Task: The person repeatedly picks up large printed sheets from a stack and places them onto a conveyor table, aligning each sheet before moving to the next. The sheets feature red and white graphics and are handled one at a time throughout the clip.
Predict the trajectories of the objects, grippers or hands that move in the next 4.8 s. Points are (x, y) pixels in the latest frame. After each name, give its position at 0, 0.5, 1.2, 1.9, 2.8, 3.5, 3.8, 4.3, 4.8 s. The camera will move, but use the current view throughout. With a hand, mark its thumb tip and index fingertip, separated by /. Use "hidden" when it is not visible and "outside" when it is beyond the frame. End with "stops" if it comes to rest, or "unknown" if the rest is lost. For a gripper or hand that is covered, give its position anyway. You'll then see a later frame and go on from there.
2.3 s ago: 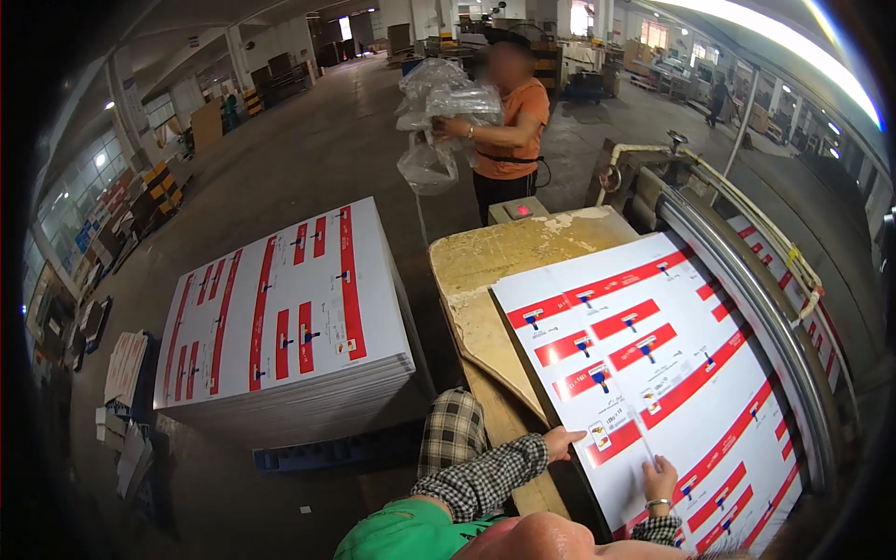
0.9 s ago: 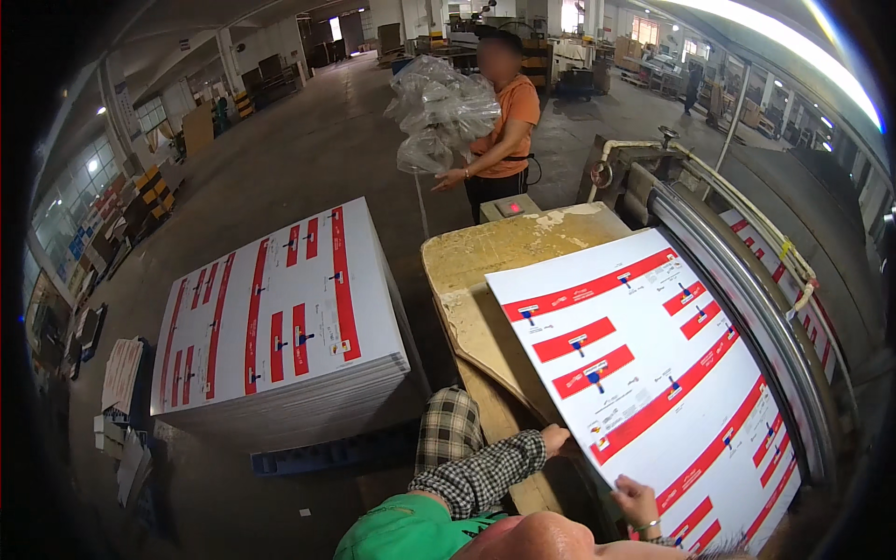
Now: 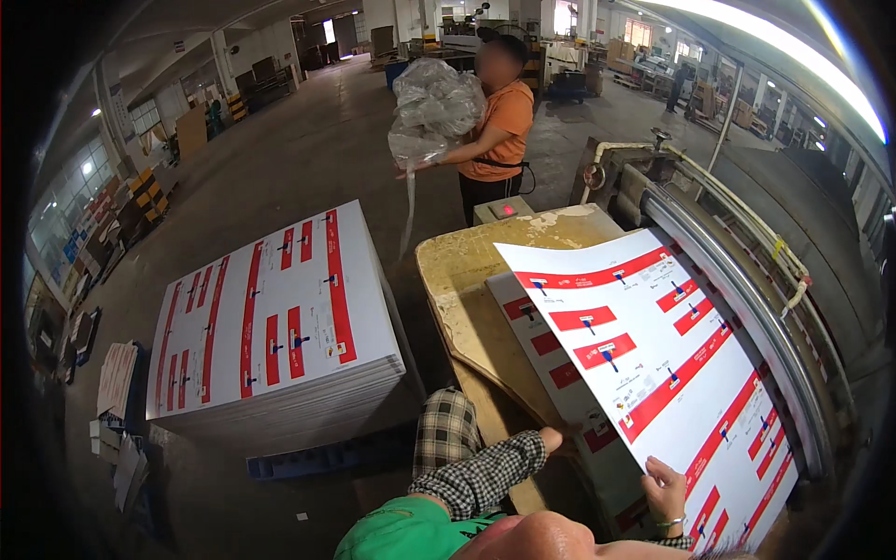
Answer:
red and white printed sheet: (682, 385) (680, 394) (744, 359) hidden hidden hidden hidden hidden hidden
red and white printed sheet: (574, 399) (574, 399) (574, 399) (676, 391) (747, 367) hidden hidden hidden hidden
red and white printed sheet: hidden hidden hidden hidden (669, 404) (694, 393) (737, 362) hidden hidden
red and white printed sheet: hidden hidden hidden hidden hidden (570, 418) (570, 418) (692, 384) (684, 397)
left hand: (567, 434)/(568, 437) (573, 430)/(571, 436) (581, 433)/(582, 435) (575, 429)/(567, 435) (584, 437)/(588, 437) (573, 429)/(572, 432) (577, 430)/(577, 432) (581, 435)/(582, 438) (575, 426)/(563, 432)
right hand: (646, 479)/(648, 466) (613, 494)/(617, 483) (601, 493)/(625, 459) (619, 489)/(621, 479) (618, 479)/(622, 472) (622, 471)/(624, 469) (587, 492)/(616, 459) (636, 473)/(634, 467) (613, 487)/(615, 478)

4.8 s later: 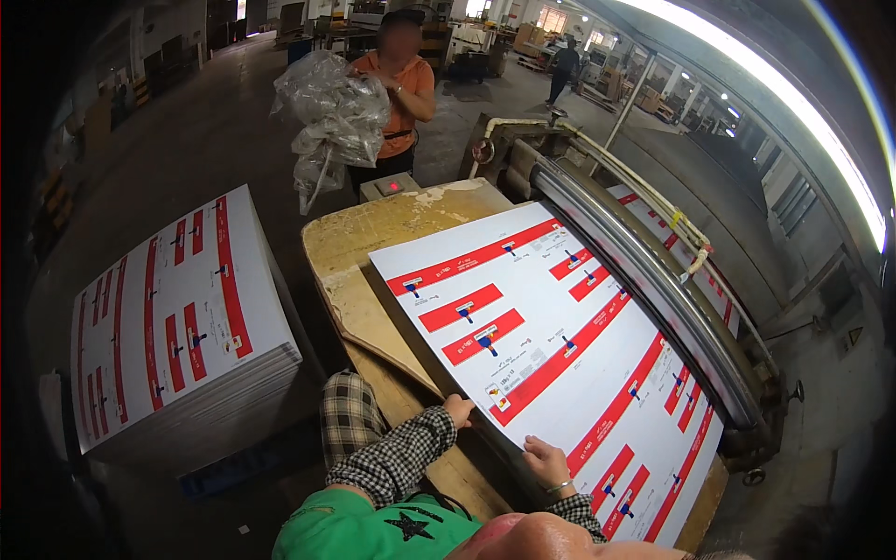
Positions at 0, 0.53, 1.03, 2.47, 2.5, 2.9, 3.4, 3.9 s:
red and white printed sheet: (584, 360) (636, 322) hidden hidden hidden hidden hidden hidden
red and white printed sheet: (585, 364) (585, 364) (585, 364) (585, 364) (585, 364) (589, 353) (607, 339) (655, 322)
red and white printed sheet: hidden hidden hidden hidden hidden (483, 382) (483, 382) (575, 363)
left hand: (477, 397)/(467, 404) (486, 401)/(486, 401) (482, 405)/(487, 404) (485, 405)/(485, 404) (485, 406)/(485, 405) (460, 410)/(461, 416) (483, 396)/(480, 401) (484, 410)/(489, 407)
right hand: (528, 453)/(529, 444) (505, 460)/(529, 420) (515, 454)/(525, 436) (515, 465)/(536, 435) (517, 463)/(535, 436) (560, 440)/(561, 437) (551, 419)/(558, 415) (524, 454)/(533, 435)

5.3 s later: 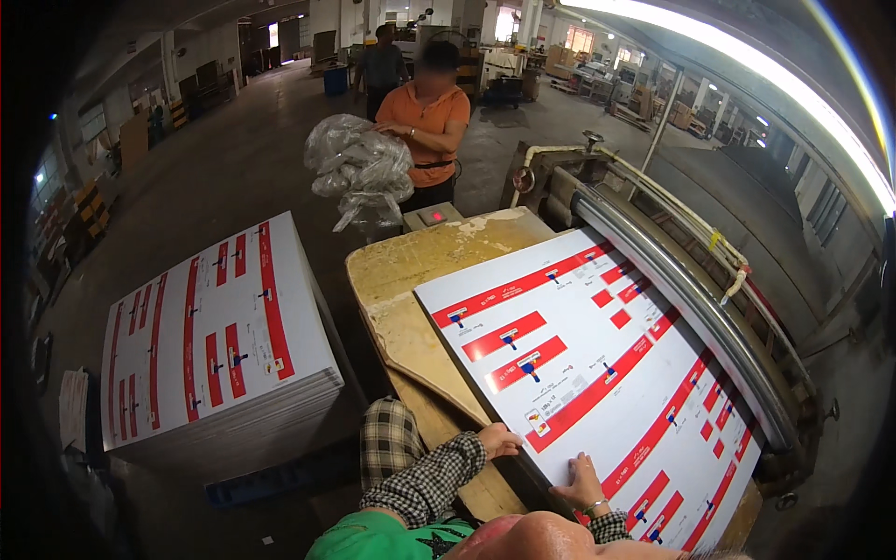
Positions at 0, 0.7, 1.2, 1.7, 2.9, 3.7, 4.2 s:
red and white printed sheet: (609, 385) (609, 385) (627, 380) (664, 358) hidden hidden hidden
red and white printed sheet: hidden hidden (522, 416) (522, 416) (640, 372) hidden hidden
red and white printed sheet: hidden hidden hidden hidden (527, 412) (626, 374) (639, 362)
left hand: (521, 440)/(527, 434) (522, 431)/(523, 431) (505, 437)/(507, 440) (525, 426)/(525, 427) (523, 427)/(522, 429) (506, 435)/(503, 444) (527, 426)/(526, 427)
right hand: (552, 494)/(571, 462) (548, 496)/(570, 463) (588, 474)/(587, 464) (589, 446)/(596, 441) (579, 454)/(587, 445) (591, 466)/(591, 455) (584, 454)/(591, 450)

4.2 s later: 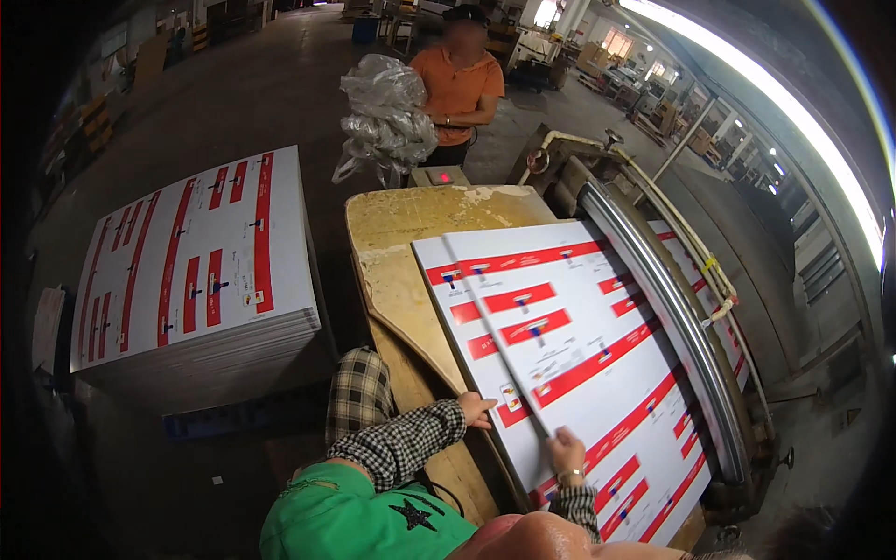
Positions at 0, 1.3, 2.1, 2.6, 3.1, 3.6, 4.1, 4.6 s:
red and white printed sheet: (497, 385) (623, 376) (643, 348) hidden hidden hidden hidden hidden
red and white printed sheet: hidden (464, 364) (464, 364) (596, 369) (624, 364) (661, 340) hidden hidden
red and white printed sheet: hidden hidden hidden (502, 388) (502, 388) (584, 379) (601, 370) (640, 352)
left hand: (496, 401)/(494, 403) (468, 403)/(468, 407) (496, 408)/(497, 408) (478, 409)/(473, 417) (497, 403)/(498, 403) (490, 417)/(498, 413) (476, 406)/(473, 408) (498, 405)/(499, 405)
right hand: (548, 441)/(554, 437) (541, 457)/(542, 445) (510, 468)/(540, 435) (553, 456)/(554, 446) (557, 435)/(563, 431) (529, 463)/(537, 446) (536, 464)/(538, 453) (520, 458)/(546, 435)

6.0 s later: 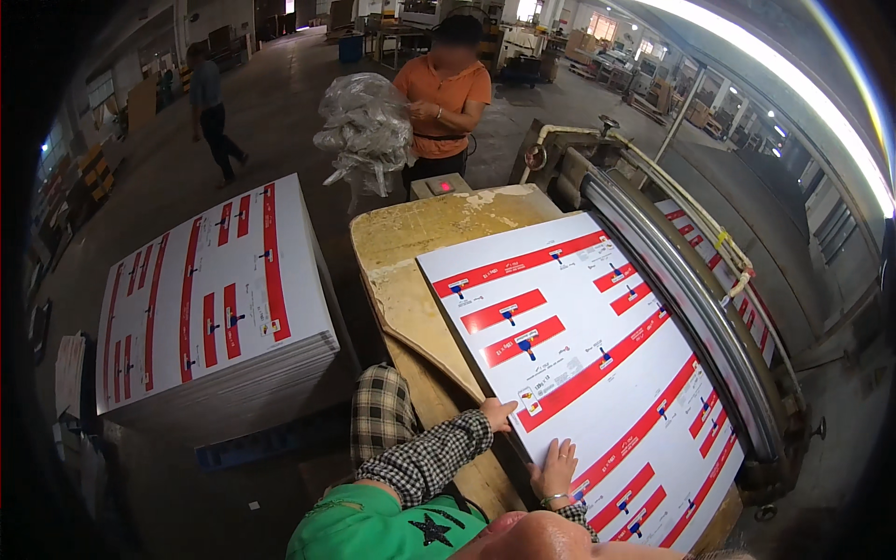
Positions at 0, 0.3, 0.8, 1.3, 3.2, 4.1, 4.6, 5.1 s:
red and white printed sheet: hidden hidden hidden (497, 382) (624, 380) (622, 380) (660, 347) hidden
red and white printed sheet: hidden hidden hidden hidden hidden hidden (565, 396) (621, 369)
left hand: (517, 402)/(515, 404) (517, 403)/(516, 407) (516, 404)/(515, 405) (495, 408)/(500, 407) (511, 417)/(511, 417) (495, 408)/(495, 418) (516, 407)/(519, 403) (497, 411)/(493, 418)
right hand: (531, 469)/(558, 442) (533, 470)/(559, 444) (532, 466)/(556, 444) (569, 445)/(570, 444) (572, 452)/(572, 454) (559, 464)/(559, 463) (546, 449)/(561, 432) (579, 451)/(579, 438)

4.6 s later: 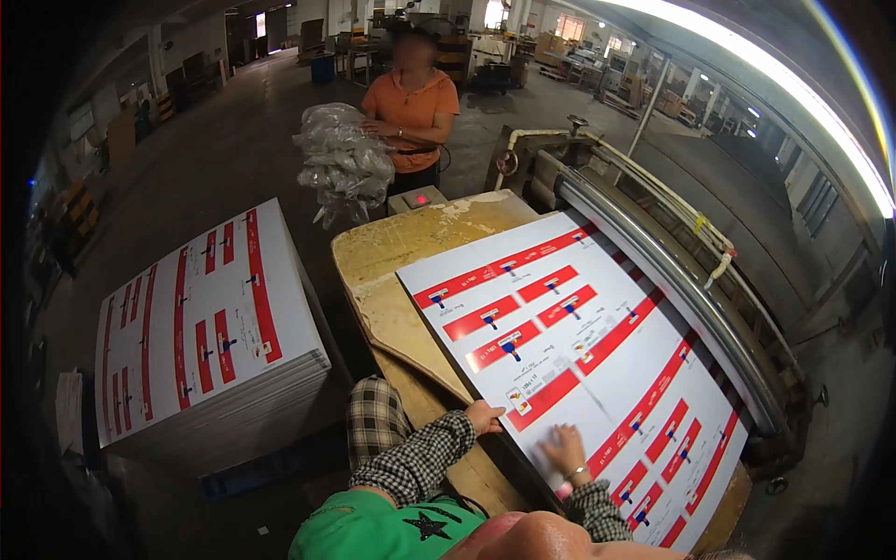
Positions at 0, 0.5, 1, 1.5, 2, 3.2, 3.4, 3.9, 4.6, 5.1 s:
red and white printed sheet: (553, 392) (603, 359) (603, 361) (648, 326) hidden hidden hidden hidden hidden hidden
red and white printed sheet: hidden (491, 386) (491, 386) (491, 386) (604, 350) (644, 347) hidden hidden hidden hidden
left hand: (505, 407)/(509, 404) (488, 414)/(485, 421) (498, 409)/(490, 412) (505, 410)/(507, 407) (493, 413)/(494, 417) (475, 408)/(480, 405) (478, 409)/(483, 406) stops
right hand: (539, 446)/(553, 428) (571, 444)/(571, 431) (549, 461)/(550, 449) (527, 469)/(550, 432) (577, 436)/(575, 427) (575, 332)/(611, 292) (606, 195)/(654, 167) (573, 273)/(583, 249) (534, 412)/(545, 364) (595, 179)/(633, 150)

